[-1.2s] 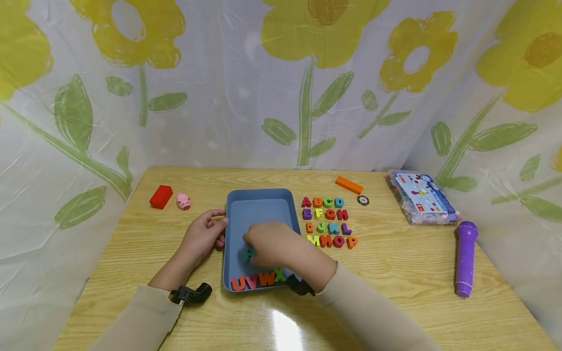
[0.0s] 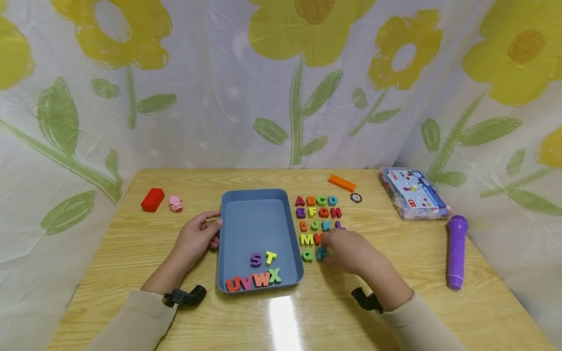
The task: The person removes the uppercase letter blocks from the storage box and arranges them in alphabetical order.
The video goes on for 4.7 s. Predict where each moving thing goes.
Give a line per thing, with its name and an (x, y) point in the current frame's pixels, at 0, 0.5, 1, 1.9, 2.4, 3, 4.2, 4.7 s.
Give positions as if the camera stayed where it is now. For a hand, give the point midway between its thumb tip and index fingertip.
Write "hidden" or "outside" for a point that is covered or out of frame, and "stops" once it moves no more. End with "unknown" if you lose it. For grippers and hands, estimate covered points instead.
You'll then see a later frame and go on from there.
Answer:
purple letter S block: (256, 260) (256, 260) (256, 260) (255, 255) (322, 233) (337, 253) hidden (337, 253)
right hand: (317, 254) (314, 248) (258, 242) (254, 256) (314, 238) (329, 253) (271, 240) (263, 259)

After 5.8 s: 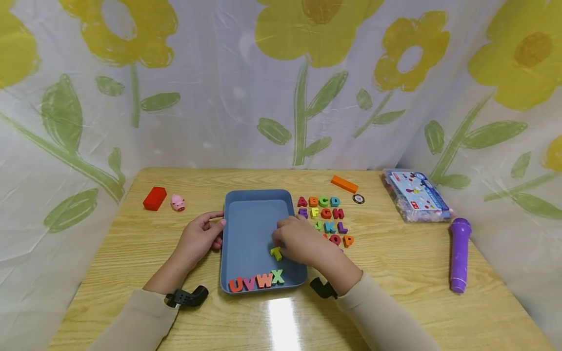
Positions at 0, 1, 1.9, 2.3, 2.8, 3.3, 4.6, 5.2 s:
yellow letter T block: (276, 253) (355, 256) stops
red-orange letter U block: (235, 285) (235, 285) (235, 285) (235, 285) (233, 282) (231, 275) (316, 273) (316, 276)
right hand: (274, 247) (350, 252) (308, 243) (237, 277) (230, 280) (229, 272) (310, 274) (295, 261)

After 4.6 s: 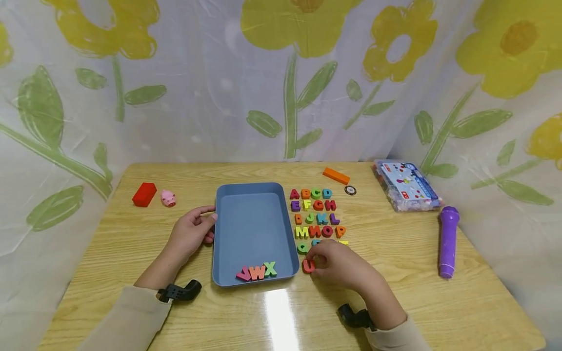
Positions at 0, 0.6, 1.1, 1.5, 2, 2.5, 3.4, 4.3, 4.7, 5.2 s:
pink letter V block: (243, 275) (243, 275) (243, 274) (240, 271) (241, 264) (252, 250) (324, 260) hidden hidden hidden
orange letter W block: (257, 273) (257, 273) (257, 273) (257, 273) (257, 273) (257, 273) (257, 273) (257, 273) (254, 265) (252, 262)
right hand: (302, 266) (286, 254) (238, 269) (235, 270) (235, 265) (248, 251) (317, 262) (261, 262) (249, 267) (250, 261)

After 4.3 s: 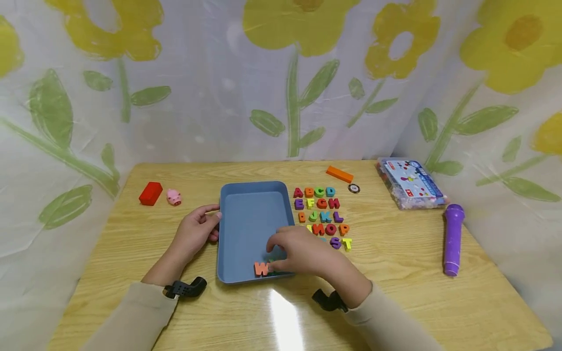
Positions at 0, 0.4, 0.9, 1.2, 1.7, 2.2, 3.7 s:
orange letter W block: (262, 269) (257, 263) (255, 259) (263, 252) (333, 232) (342, 256) hidden
right hand: (264, 260) (253, 264) (253, 259) (261, 251) (326, 234) (337, 255) unknown

